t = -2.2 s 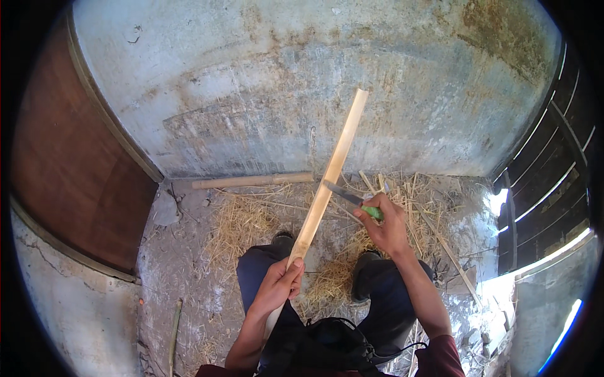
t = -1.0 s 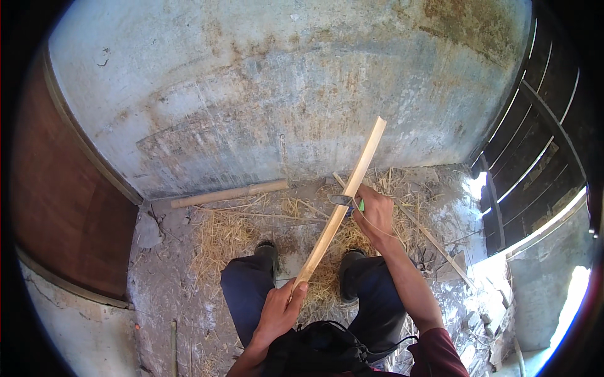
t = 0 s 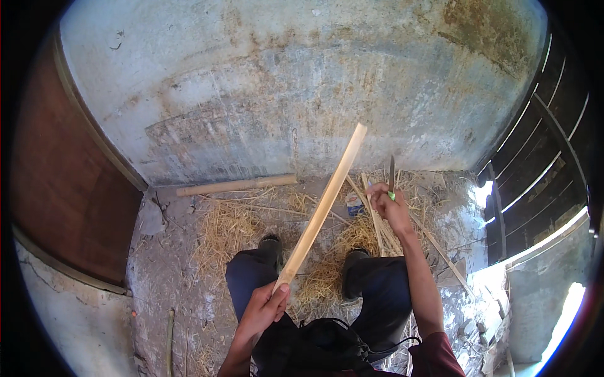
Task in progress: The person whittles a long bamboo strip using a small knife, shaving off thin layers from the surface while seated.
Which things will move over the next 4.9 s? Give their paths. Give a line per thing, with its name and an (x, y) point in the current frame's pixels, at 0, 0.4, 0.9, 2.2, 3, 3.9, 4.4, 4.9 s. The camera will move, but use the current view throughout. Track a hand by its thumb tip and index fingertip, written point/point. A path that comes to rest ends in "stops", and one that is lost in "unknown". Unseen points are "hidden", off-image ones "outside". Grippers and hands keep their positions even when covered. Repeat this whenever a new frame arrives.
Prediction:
long pale bamboo strip: (311, 231) (327, 239) (329, 240) (308, 224) (316, 223) (320, 216) (316, 222) (318, 221)
small green-handled knife: (392, 179) (368, 194) (376, 191) (324, 235) (310, 240) (319, 231) (329, 220) (322, 232)
left hand: (284, 285)/(287, 300) (306, 277)/(305, 287) (309, 276)/(309, 282) (288, 252)/(292, 265) (295, 254)/(301, 265) (299, 252)/(302, 265) (296, 253)/(299, 265) (294, 254)/(300, 270)
right hand: (381, 199)/(370, 194) (345, 211)/(342, 212) (348, 212)/(346, 204) (337, 235)/(342, 220) (320, 253)/(325, 243) (327, 244)/(331, 235) (335, 233)/(340, 226) (332, 238)/(342, 234)

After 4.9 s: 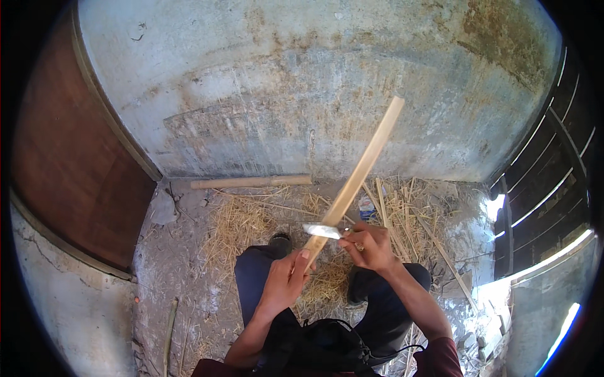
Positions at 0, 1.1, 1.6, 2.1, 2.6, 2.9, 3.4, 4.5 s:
long pale bamboo strip: (329, 221) (326, 225) (323, 228) (339, 238) (343, 246) (324, 247) (331, 229) (330, 232)
small green-handled knife: (332, 233) (323, 236) (345, 217) (360, 216) (402, 188) (410, 180) (336, 238) (325, 248)
left hand: (304, 252)/(308, 268) (308, 243)/(310, 270) (299, 253)/(301, 276) (315, 262)/(313, 274) (311, 275)/(310, 286) (299, 269)/(297, 280) (306, 252)/(310, 269) (311, 252)/(314, 273)
right hand: (342, 239)/(352, 236) (333, 247)/(340, 244) (350, 224)/(359, 215) (367, 220)/(363, 211) (396, 196)/(393, 195) (399, 198)/(395, 194) (347, 244)/(353, 234) (329, 259)/(346, 246)

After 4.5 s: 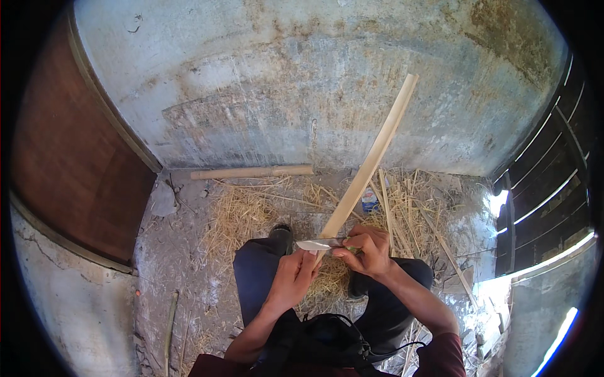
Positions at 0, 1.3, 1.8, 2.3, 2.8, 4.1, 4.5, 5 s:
long pale bamboo strip: (332, 227) (339, 227) (342, 227) (344, 221) (342, 230) (342, 238) (336, 233) (332, 244)
small green-handled knife: (327, 244) (335, 240) (377, 202) (338, 233) (371, 204) (411, 169) (390, 188) (411, 168)
left hand: (312, 248)/(315, 270) (318, 249)/(318, 271) (315, 257)/(317, 276) (318, 253)/(318, 267) (315, 261)/(315, 279) (299, 277)/(298, 291) (293, 276)/(292, 292) (287, 286)/(287, 300)
right hand: (330, 255)/(348, 243) (337, 248)/(356, 244) (370, 208)/(384, 214) (340, 243)/(359, 239) (369, 209)/(384, 215) (406, 182)/(413, 187) (391, 194)/(401, 198) (413, 179)/(418, 186)

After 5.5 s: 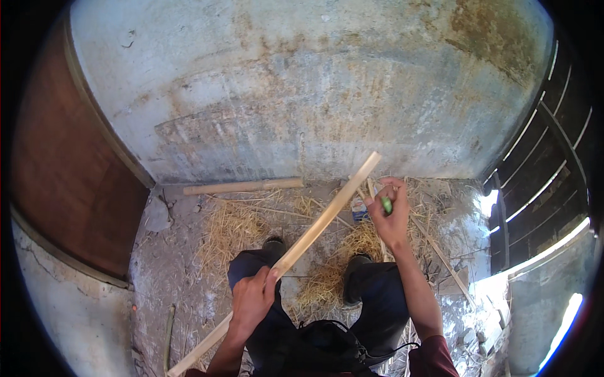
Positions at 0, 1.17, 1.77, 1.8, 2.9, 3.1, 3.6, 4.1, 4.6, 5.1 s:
long pale bamboo strip: (295, 253) (305, 238) (319, 236) (320, 236) (310, 235) (311, 236) (307, 243) (306, 259) (302, 247) (318, 241)
small green-handled knife: (386, 202) (335, 226) (316, 245) (317, 245) (330, 219) (332, 225) (362, 204) (376, 177) (394, 187) (354, 216)
left hand: (274, 271)/(270, 280) (298, 259)/(291, 245) (313, 261)/(303, 253) (315, 261)/(305, 254) (299, 260)/(293, 262) (299, 263)/(292, 264) (295, 269)/(288, 271) (288, 288)/(279, 290) (282, 273)/(289, 286) (294, 262)/(306, 285)
right hand: (374, 198)/(389, 180) (345, 232)/(355, 217) (326, 256)/(332, 245) (326, 255)/(332, 245) (335, 228)/(343, 227) (333, 232)/(341, 231) (352, 207)/(362, 211) (383, 181)/(389, 188) (382, 189)/(388, 184) (355, 225)/(365, 216)

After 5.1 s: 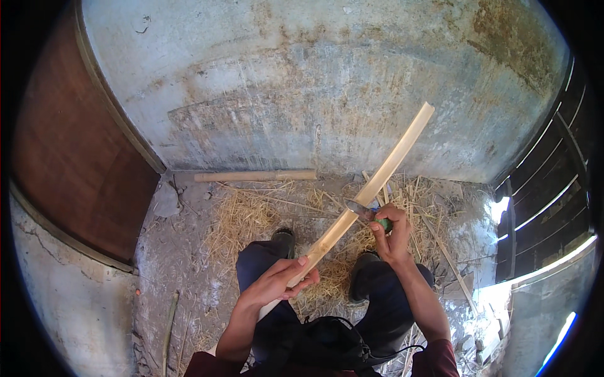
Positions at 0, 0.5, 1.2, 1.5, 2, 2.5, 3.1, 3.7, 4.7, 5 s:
long pale bamboo strip: (330, 238) (327, 221) (334, 232) (334, 231) (338, 232) (338, 231) (336, 237) (336, 233) (336, 236) (339, 240)
small green-handled knife: (368, 214) (341, 233) (336, 246) (333, 247) (334, 250) (335, 244) (367, 213) (352, 228) (366, 204) (380, 194)
left hand: (304, 257)/(315, 281) (307, 255)/(307, 265) (321, 261)/(310, 261) (323, 262)/(310, 260) (328, 265)/(318, 255) (328, 263)/(319, 255) (323, 270)/(309, 278) (317, 257)/(315, 269) (327, 256)/(317, 261) (325, 265)/(314, 268)
right hand: (368, 223)/(380, 215) (346, 241)/(357, 230) (336, 254)/(351, 238) (336, 256)/(351, 240) (337, 260)/(349, 248) (339, 254)/(351, 246) (366, 220)/(380, 223) (354, 233)/(356, 220) (374, 211)/(376, 207) (383, 203)/(384, 200)

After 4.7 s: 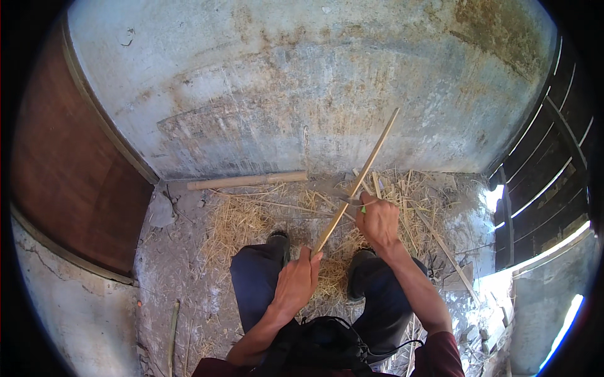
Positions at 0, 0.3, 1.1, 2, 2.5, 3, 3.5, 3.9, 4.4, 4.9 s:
long pale bamboo strip: (326, 236) (329, 239) (324, 233) (326, 240) (318, 251) (311, 255) (291, 240) (274, 216) (313, 227) (316, 223)
small green-handled knife: (354, 202) (368, 190) (328, 224) (358, 192) (367, 180) (379, 161) (412, 176) (394, 149) (375, 167) (373, 169)
left hand: (318, 256)/(309, 261) (317, 264)/(307, 268) (315, 254)/(306, 259) (316, 263)/(307, 267) (302, 279)/(293, 283) (289, 290)/(280, 292) (270, 273)/(265, 280) (266, 218)/(267, 245) (309, 227)/(309, 251) (328, 219)/(331, 226)
right hand: (363, 208)/(365, 204) (371, 200)/(372, 196) (342, 229)/(343, 223) (370, 200)/(371, 198) (380, 194)/(381, 191) (393, 175)/(393, 174) (413, 176)/(417, 176) (384, 163)/(378, 162) (356, 182)/(354, 181) (355, 184)/(354, 183)

